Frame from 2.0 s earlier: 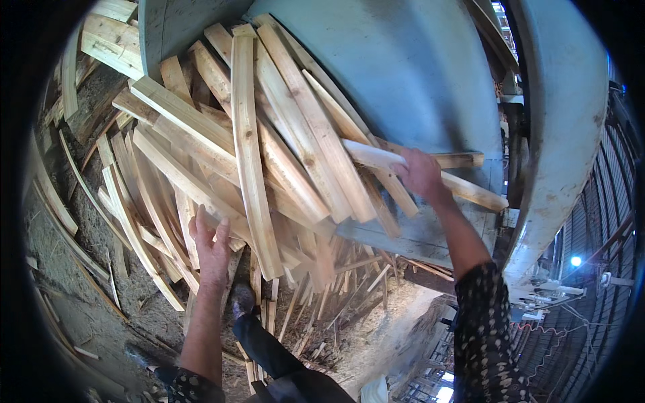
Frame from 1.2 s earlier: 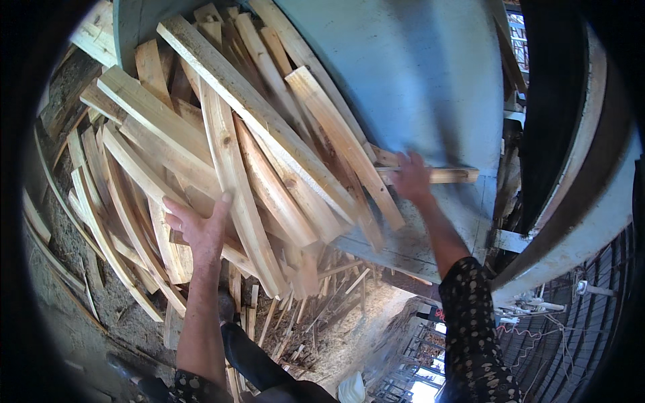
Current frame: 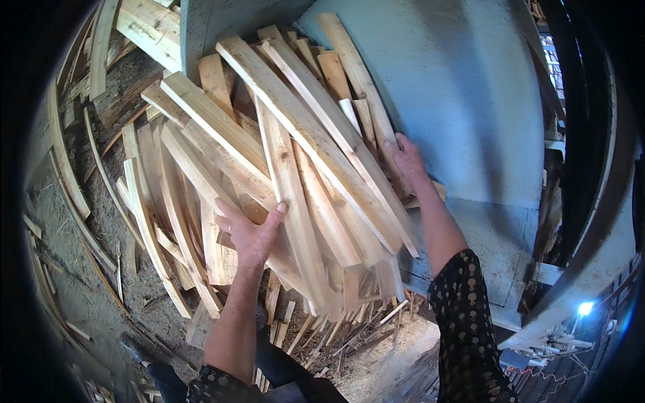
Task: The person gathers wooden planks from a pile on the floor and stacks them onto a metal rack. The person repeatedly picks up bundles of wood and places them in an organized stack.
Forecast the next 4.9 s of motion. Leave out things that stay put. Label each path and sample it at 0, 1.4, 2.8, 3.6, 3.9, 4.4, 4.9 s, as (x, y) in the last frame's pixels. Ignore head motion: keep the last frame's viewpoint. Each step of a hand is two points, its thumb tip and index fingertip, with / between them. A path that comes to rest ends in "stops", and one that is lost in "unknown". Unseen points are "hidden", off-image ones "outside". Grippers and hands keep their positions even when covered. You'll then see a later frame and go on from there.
long pale plank with rough edge: (310, 141) (303, 164) (240, 375) (173, 324) (174, 335) (175, 346) (180, 346)
narrow pale plank: (341, 136) (347, 161) (273, 360) (159, 346) (154, 350) (152, 355) (152, 358)
bundle of pale wooden planks: (297, 176) (300, 188) (235, 379) (180, 365) (176, 369) (175, 377) (175, 377)
left hand: (284, 208)/(217, 205) (278, 221)/(230, 216) outside (177, 386)/(193, 376) stops
right hand: (387, 140)/(397, 134) (358, 221)/(358, 178) outside/(336, 374) (217, 399)/(222, 356) outside/(203, 364) outside outside

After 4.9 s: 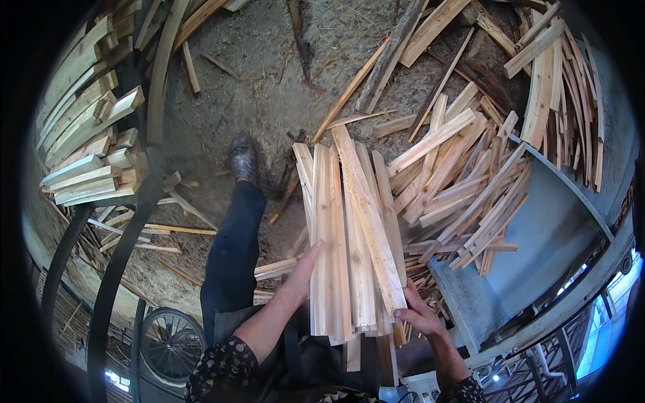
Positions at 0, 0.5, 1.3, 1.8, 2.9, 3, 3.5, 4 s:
long pale plank with rough edge: (371, 220) (364, 230) (404, 132) hidden hidden hidden (460, 154) (460, 154)
bundle of pale wooden planks: (351, 240) (350, 238) (379, 233) (116, 79) (98, 155) (93, 149) (84, 151) (101, 180)
left hand: (322, 242)/(332, 244) (329, 239)/(322, 237) (388, 278)/(362, 244) (128, 309)/(103, 188) (83, 205)/(94, 216) (77, 200)/(94, 208) (80, 202)/(92, 214) (85, 207)/(75, 208)
right hand: (397, 316)/(390, 289) (378, 245)/(386, 225) (394, 248)/(388, 232) (203, 114)/(239, 54) (225, 74)/(246, 66) (199, 59)/(223, 58) (107, 121)/(122, 99) (269, 201)/(268, 192)

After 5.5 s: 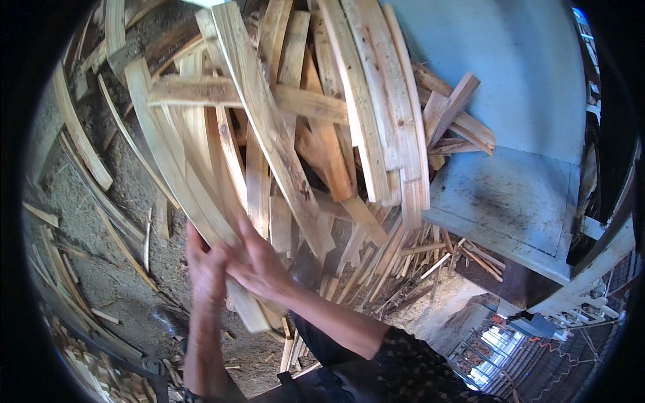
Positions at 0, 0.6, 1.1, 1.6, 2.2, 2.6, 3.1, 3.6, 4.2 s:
bundle of pale and orange planks: (197, 166) (285, 129) (286, 141) (288, 149) (289, 142) (291, 132) (328, 132) (312, 169) (333, 317)
orange-tinted wooden slat: (451, 111) (451, 111) (451, 111) (451, 111) (431, 145) (342, 87) (362, 97) (343, 139) (319, 375)
light tan wooden slat: hidden hidden hidden (438, 159) (426, 143) (370, 73) (368, 93) (353, 124) (369, 274)
left hand: (233, 239)/(213, 213) (298, 138)/(273, 126) (288, 154)/(266, 139) (281, 157)/(264, 144) (293, 154)/(271, 136) (292, 155)/(276, 139) (319, 161)/(303, 152) (312, 225)/(296, 212) outside/(394, 385)
right hand: (227, 262)/(245, 204) (416, 130)/(437, 111) (391, 171)/(410, 152) (460, 128)/(449, 125) (413, 128)/(436, 101) (388, 84)/(414, 63) (380, 123)/(372, 104) (367, 187)/(366, 156) outside/(420, 336)

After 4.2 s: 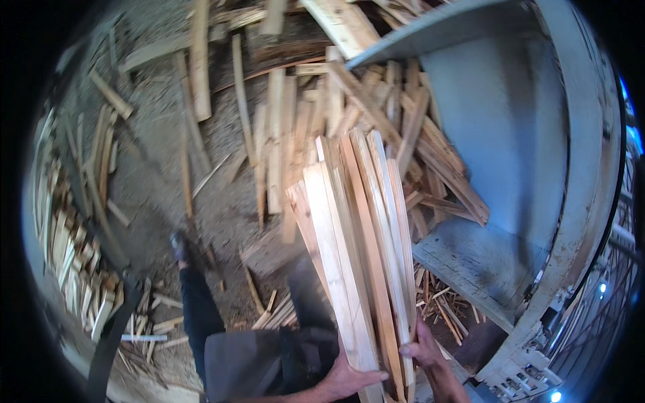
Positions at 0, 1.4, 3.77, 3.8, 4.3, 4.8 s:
bundle of pale and orange planks: (358, 262) (110, 251) (100, 291) stops
narrow plank with dark knot: hidden hidden (102, 313) (102, 313) (102, 313) (91, 303)
left hand: (385, 374)/(373, 335) (117, 304)/(130, 269) (105, 311)/(102, 322) (106, 312)/(103, 323) (112, 316)/(106, 322) (109, 308)/(108, 311)
right hand: (400, 350)/(401, 302) (106, 318)/(118, 250) (114, 280)/(119, 275) (114, 280)/(119, 276) (114, 289)/(119, 281) (107, 296)/(113, 293)

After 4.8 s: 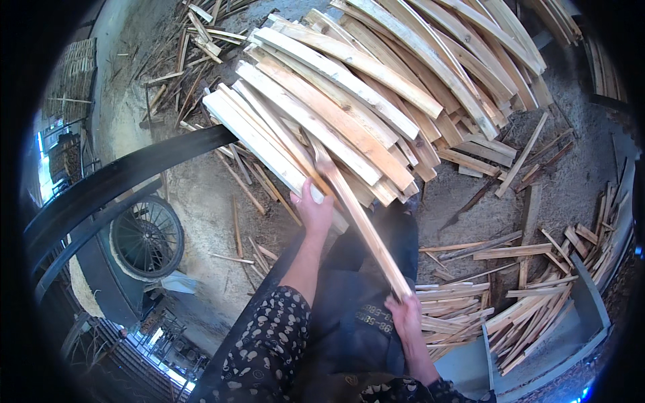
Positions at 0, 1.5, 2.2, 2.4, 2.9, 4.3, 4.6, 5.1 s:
bundle of pale and orange planks: (317, 131) (330, 111) stops
narrow plank with dark knot: (348, 201) (348, 131) (464, 94) stops
wide orange-brown board: hidden hidden hidden hidden (281, 156) (460, 179) (528, 239) (528, 239)
left hand: (327, 197)/(310, 177) (372, 269)/(368, 259) (331, 196)/(327, 192) (342, 214)/(339, 209) (359, 195)/(368, 198) (455, 266)/(451, 263) (423, 218)/(421, 206) (503, 274)/(503, 266)
right hand: (404, 297)/(401, 289) (421, 261)/(421, 249) (463, 280)/(467, 272) (451, 304)/(451, 300) (436, 308)/(433, 301) (491, 245)/(496, 233) (448, 292)/(446, 285) (444, 312)/(441, 307)

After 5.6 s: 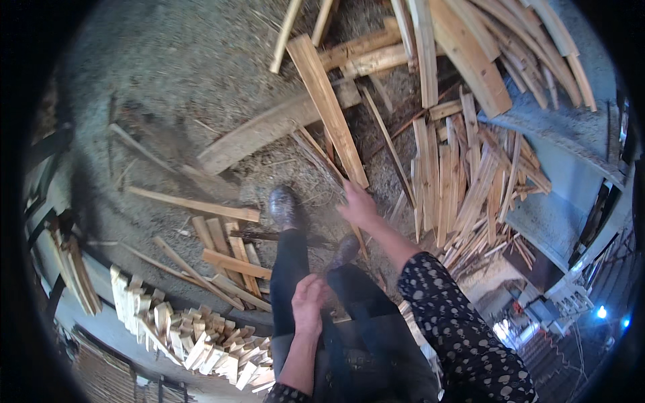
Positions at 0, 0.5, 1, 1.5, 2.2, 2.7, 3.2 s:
bunch of bark-covered wood strips: (328, 166) (319, 206) (371, 144) (385, 174) (301, 228) (388, 230) (227, 326)
thin dark bark stick: (398, 131) (398, 131) (398, 131) (398, 131) (420, 126) (424, 225) hidden
left hand: (318, 283)/(316, 276) (309, 268)/(311, 261) (343, 263)/(342, 258) (376, 265)/(352, 240) (335, 247)/(315, 235) (417, 277)/(412, 262) (269, 370)/(253, 341)
right hand: (339, 207)/(347, 180) (326, 218)/(334, 199) (386, 187)/(393, 175) (396, 216)/(397, 208) (386, 148)/(392, 146) (431, 328)/(436, 296) (408, 347)/(386, 316)

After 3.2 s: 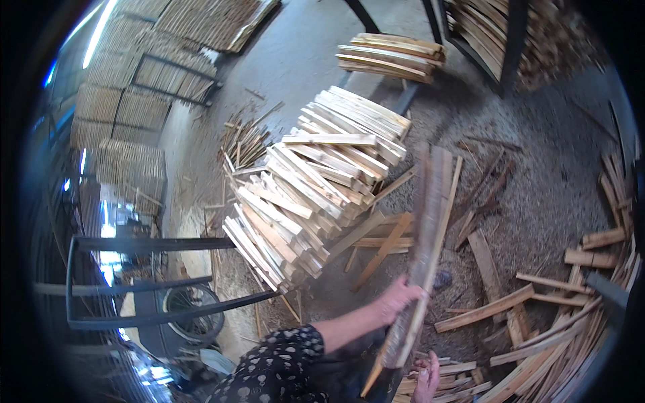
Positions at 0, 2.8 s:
bunch of bark-covered wood strips: (423, 257) (438, 231)
left hand: (423, 295)/(425, 280) (397, 281)/(397, 274)
right hand: (423, 369)/(431, 353) (447, 252)/(448, 224)

